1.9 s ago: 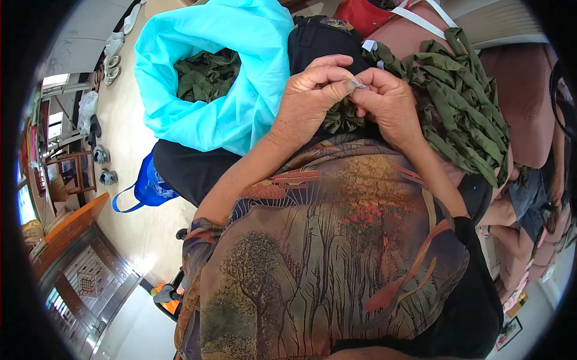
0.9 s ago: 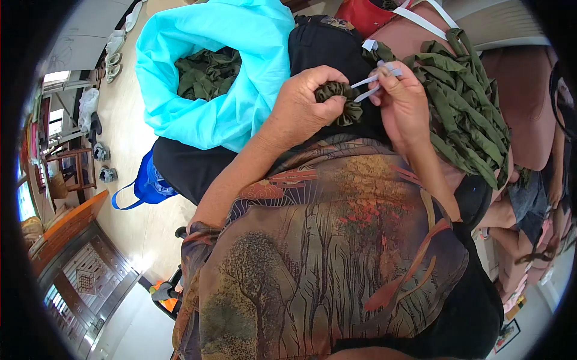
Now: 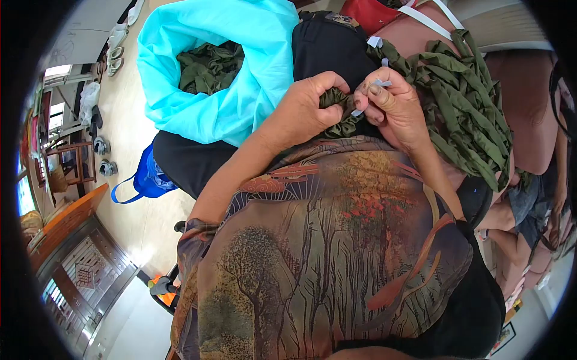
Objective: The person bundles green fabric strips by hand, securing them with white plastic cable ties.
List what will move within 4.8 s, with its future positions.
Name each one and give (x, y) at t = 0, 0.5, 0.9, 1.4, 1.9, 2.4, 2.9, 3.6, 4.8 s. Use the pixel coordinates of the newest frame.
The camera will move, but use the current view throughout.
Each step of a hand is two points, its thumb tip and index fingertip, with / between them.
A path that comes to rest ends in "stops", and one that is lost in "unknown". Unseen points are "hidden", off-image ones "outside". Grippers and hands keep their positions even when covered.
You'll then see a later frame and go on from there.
left hand: (337, 108)/(345, 95) (337, 110)/(341, 83) (343, 113)/(345, 101) (342, 103)/(342, 100) (339, 91)/(342, 89) (339, 96)/(340, 95) (341, 99)/(340, 97) (337, 89)/(340, 85) (339, 88)/(336, 91)
right hand: (375, 84)/(370, 88) (369, 82)/(367, 86) (372, 84)/(370, 87) (356, 79)/(351, 81) (357, 77)/(354, 77) (352, 83)/(349, 83) (350, 88)/(348, 87) (348, 86)/(346, 87) (353, 100)/(349, 96)

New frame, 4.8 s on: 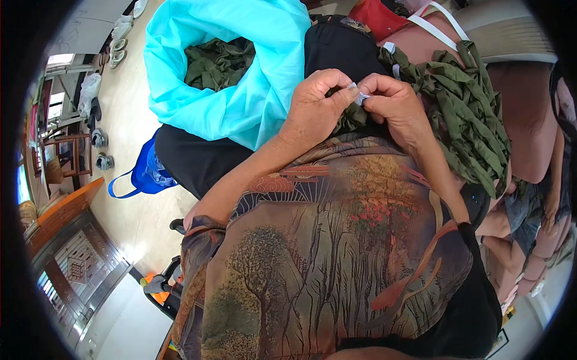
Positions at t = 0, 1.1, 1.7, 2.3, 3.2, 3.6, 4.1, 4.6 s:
green fabric scrunchie with white elastic: (351, 116) (334, 106) (342, 107) (350, 108) hidden hidden hidden hidden
green fabric scrunchie with white elastic: (395, 58) (395, 58) (395, 58) (395, 58) (395, 58) (398, 69) (426, 66) (486, 121)
left hand: (353, 91)/(350, 94) (317, 58)/(326, 69) (256, 51)/(254, 64) (370, 115)/(376, 88) outside (387, 49)/(397, 45) (401, 48)/(417, 34) (455, 127)/(466, 119)
right hand: (366, 104)/(362, 100) (365, 104)/(365, 102) (394, 104)/(392, 108) (380, 86)/(377, 94) (427, 84)/(427, 79) (410, 76)/(415, 62) (436, 76)/(435, 56) (497, 135)/(498, 99)

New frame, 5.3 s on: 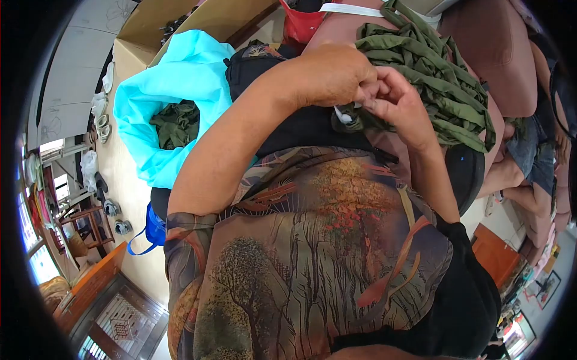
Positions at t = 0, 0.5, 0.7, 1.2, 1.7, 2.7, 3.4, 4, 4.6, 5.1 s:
green fabric scrunchie with white elastic: (353, 117) (346, 110) (333, 97) (253, 142) (262, 124) (279, 143) (276, 144) (272, 141) stops
green fabric scrunchie with white elastic: hidden (351, 71) (333, 73) (285, 82) (272, 80) (309, 83) stops
left hand: (359, 96)/(357, 89) (326, 76)/(329, 56) (351, 109)/(347, 74) (263, 133)/(266, 123) (264, 137)/(261, 118) (283, 132)/(288, 123) (294, 111)/(296, 112) (290, 116)/(292, 118) (283, 121)/(288, 118) (282, 120)/(290, 118)
right hand: (369, 102)/(363, 80) (366, 86)/(356, 89) (356, 83)/(343, 85) (298, 114)/(291, 108) (288, 106)/(276, 100) (302, 113)/(301, 118) (357, 103)/(348, 94) (386, 158)/(385, 148) (395, 161)/(396, 154) (394, 163)/(394, 154)

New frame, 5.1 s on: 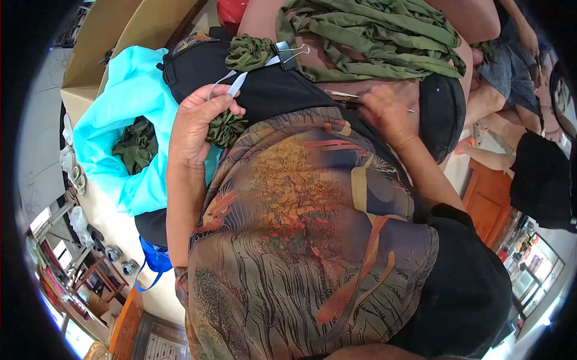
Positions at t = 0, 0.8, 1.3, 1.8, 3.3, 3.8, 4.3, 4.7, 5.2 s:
green fabric scrunchie with white elastic: (225, 128) (224, 131) (238, 116) (251, 106) (252, 116) (253, 115) (251, 114) (244, 117) (245, 113)
small metal thread snips: (347, 98) (323, 76) (286, 76) (281, 82) (276, 85) (272, 81) (265, 77) (262, 79) (259, 76)
left hand: (228, 97)/(236, 93) (224, 99)/(234, 90) (240, 82)/(249, 71) (250, 72)/(256, 59) (246, 85)/(242, 64) (249, 85)/(244, 65) (248, 82)/(249, 83) stops
right hand: (366, 110)/(363, 100) (329, 95)/(324, 85) (301, 86)/(291, 86) (292, 86)/(289, 91) (284, 82)/(288, 104) (275, 78)/(278, 98) (269, 75)/(271, 96) (265, 77)/(270, 97) (264, 74)/(269, 93)

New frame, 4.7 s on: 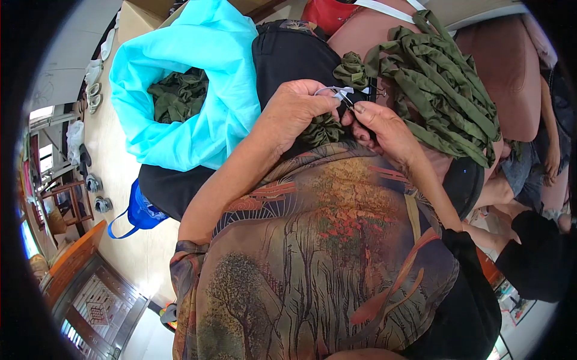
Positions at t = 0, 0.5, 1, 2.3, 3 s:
small metal thread snips: (352, 105) (349, 101) (407, 127) hidden hidden
left hand: (340, 100)/(340, 103) (339, 99)/(340, 100) (327, 90)/(328, 96) (344, 117)/(343, 118) (334, 105)/(335, 99)
right hand: (356, 105)/(349, 123) (355, 102)/(350, 120) (406, 135)/(411, 133) (402, 49)/(397, 53) (331, 95)/(328, 87)

